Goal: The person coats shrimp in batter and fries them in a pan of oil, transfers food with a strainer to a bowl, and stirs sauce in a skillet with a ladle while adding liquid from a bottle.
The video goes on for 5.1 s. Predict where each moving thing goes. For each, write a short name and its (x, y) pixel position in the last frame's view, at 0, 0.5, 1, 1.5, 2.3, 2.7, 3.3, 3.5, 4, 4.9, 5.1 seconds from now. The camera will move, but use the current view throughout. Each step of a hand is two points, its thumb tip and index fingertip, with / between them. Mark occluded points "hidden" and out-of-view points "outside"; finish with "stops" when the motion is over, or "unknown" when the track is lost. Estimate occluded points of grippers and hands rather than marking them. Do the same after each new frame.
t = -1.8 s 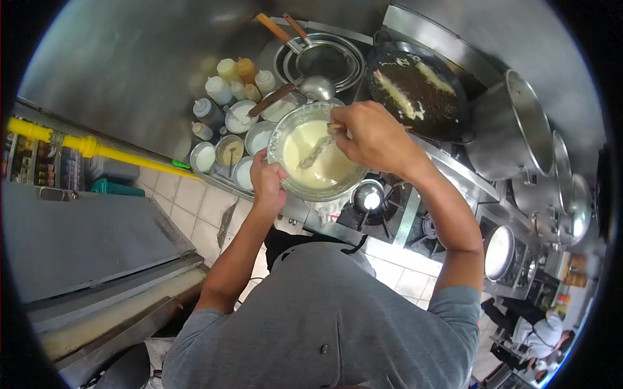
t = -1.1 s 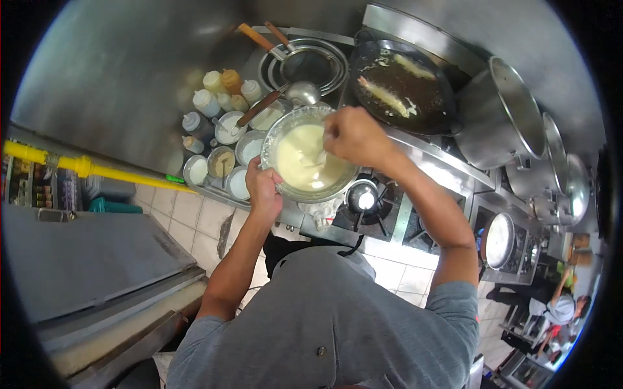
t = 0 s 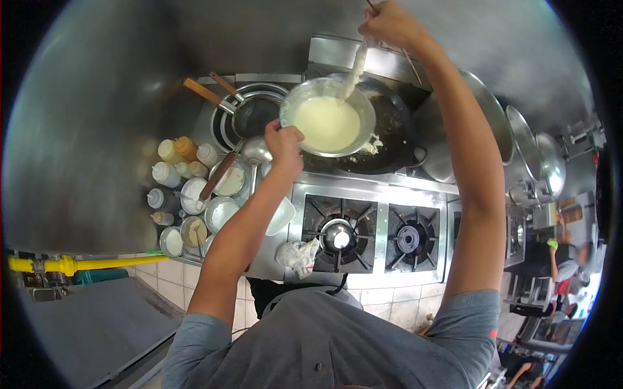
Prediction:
metal bowl of batter: (327, 117) (271, 132) (275, 146) (278, 158) (264, 203) (258, 229) (260, 235) (263, 235) stops
battered shrimp: (355, 71) (332, 104) (354, 118) (362, 122) (393, 140) stops
battered shrimp: (351, 145) (351, 145) (351, 145) (351, 145) (351, 145) (351, 145) (352, 156) (347, 155) (337, 148) stops
thin wooden chopsticks: (399, 45) (347, 64) (385, 91) (414, 115) (392, 100) (380, 131) (380, 150) (374, 155) (359, 158) (366, 150) (358, 112)
left hand: (299, 132)/(284, 118) (243, 157)/(230, 143) (241, 174)/(229, 154) (243, 189)/(230, 162) (234, 238)/(222, 210) (233, 264)/(218, 233) (236, 273)/(220, 239) (238, 273)/(223, 239) (238, 271)/(224, 240) (238, 266)/(226, 236) (240, 267)/(227, 235)
right hand: (364, 29)/(372, 30) (339, 79)/(346, 75) (372, 96)/(375, 92) (388, 100)/(387, 98) (389, 79)/(391, 94) (382, 118)/(383, 129) (380, 143)/(378, 151) (375, 152)/(372, 151) (364, 161)/(362, 159) (372, 150)/(370, 149) (361, 113)/(363, 113)

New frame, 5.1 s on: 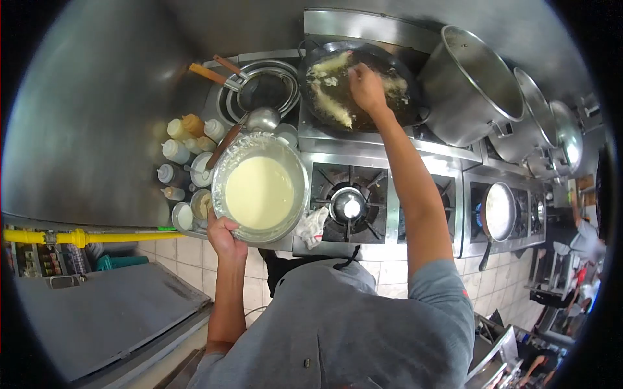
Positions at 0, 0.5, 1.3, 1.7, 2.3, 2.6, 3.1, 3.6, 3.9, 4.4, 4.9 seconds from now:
metal bowl of batter: (260, 188) (249, 189) (262, 183) (259, 185) (256, 191) (250, 196) (250, 197) (257, 196) (257, 196) (248, 202) (233, 194)
thin wooden chopsticks: (349, 70) (375, 75) (411, 84) (413, 88) (391, 81) (387, 78) (360, 83) (348, 104) (358, 101) hidden hidden
left hand: (233, 223)/(224, 193) (224, 224)/(212, 196) (233, 215)/(225, 188) (232, 219)/(224, 190) (230, 225)/(221, 197) (227, 232)/(215, 203) (226, 232)/(213, 203) (230, 230)/(221, 201) (231, 232)/(222, 202) (224, 235)/(212, 204) (211, 230)/(202, 205)
right hand: (352, 70)/(356, 71) (335, 60)/(338, 63) (413, 71)/(416, 77) (418, 75)/(420, 82) (392, 74)/(395, 76) (386, 67)/(391, 69) (368, 72)/(373, 76) (353, 105)/(354, 105) (362, 102)/(363, 103) (396, 81)/(400, 80) (319, 235)/(314, 225)

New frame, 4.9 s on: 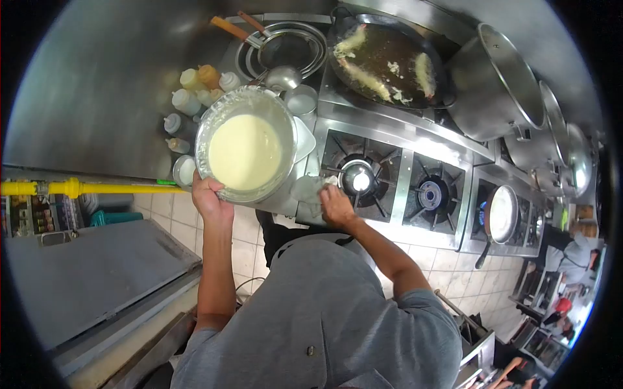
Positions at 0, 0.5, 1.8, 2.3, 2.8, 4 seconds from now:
metal bowl of batter: (246, 146) (269, 135) (396, 37) (376, 32) (367, 35) (301, 43)
left hand: (218, 182)/(210, 154) (237, 167)/(228, 140) (364, 37)/(354, 27) (343, 35)/(332, 23) (334, 38)/(325, 26) (263, 57)/(255, 47)
right hand: (327, 203)/(323, 192) (297, 139)/(291, 113) outside (464, 2)/outside outside outside

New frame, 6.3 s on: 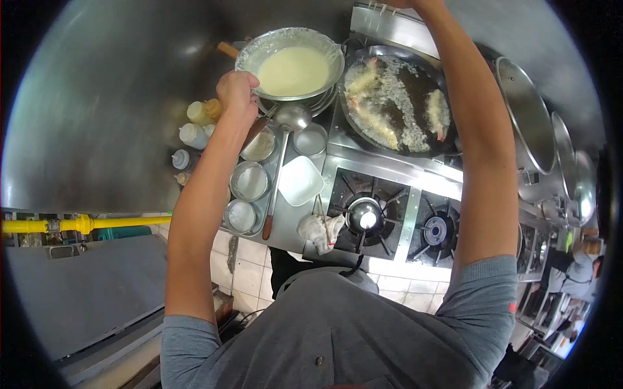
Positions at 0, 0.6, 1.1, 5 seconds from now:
metal bowl of batter: (289, 64) (324, 58) (323, 85) hidden
left hand: (253, 81)/(246, 71) (284, 70)/(278, 63) (281, 95)/(277, 91) unknown
right hand: outside (328, 73)/(308, 56) (379, 20)/(366, 7) unknown

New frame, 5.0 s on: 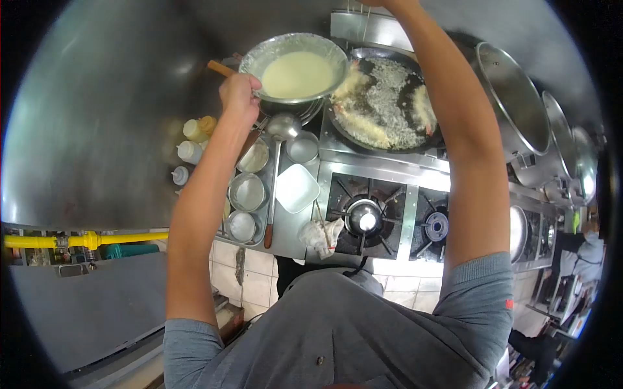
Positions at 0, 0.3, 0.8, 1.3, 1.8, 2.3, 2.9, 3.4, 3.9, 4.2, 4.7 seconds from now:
metal bowl of batter: hidden (327, 83) (438, 241) (467, 343) (487, 341) (520, 325) (536, 331) (547, 321) (560, 283) (569, 258) (574, 230)

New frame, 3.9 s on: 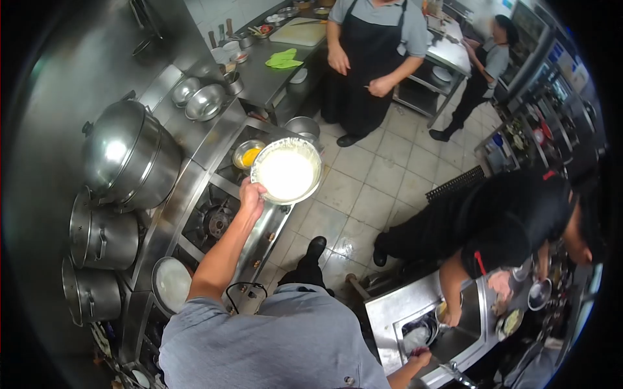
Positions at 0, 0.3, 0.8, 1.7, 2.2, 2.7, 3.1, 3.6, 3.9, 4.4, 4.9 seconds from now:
metal bowl of batter: (286, 171) (274, 123) (266, 85) (261, 76) (261, 76) (261, 76) (261, 76) (261, 76) hidden hidden hidden
thin wooden chopsticks: (157, 380) (157, 380) (157, 380) (157, 380) (157, 380) (157, 380) (157, 380) (157, 380) (158, 380) (151, 387) (92, 327)
left hand: (261, 188)/(260, 173) (257, 140)/(253, 131) (256, 100)/(248, 97) (267, 125)/(270, 126) (285, 280)/(286, 278) (234, 367)/(236, 355) outside outside outside outside outside
right hand: (427, 350)/(425, 350) (420, 344)/(416, 345) (412, 326)/(408, 330) (394, 315)/(396, 321) (375, 285)/(376, 287) (287, 321)/(287, 315) (216, 364)/(219, 361) (168, 386)/(169, 384) outside/(158, 385) (141, 384)/(143, 383) (89, 335)/(90, 333)

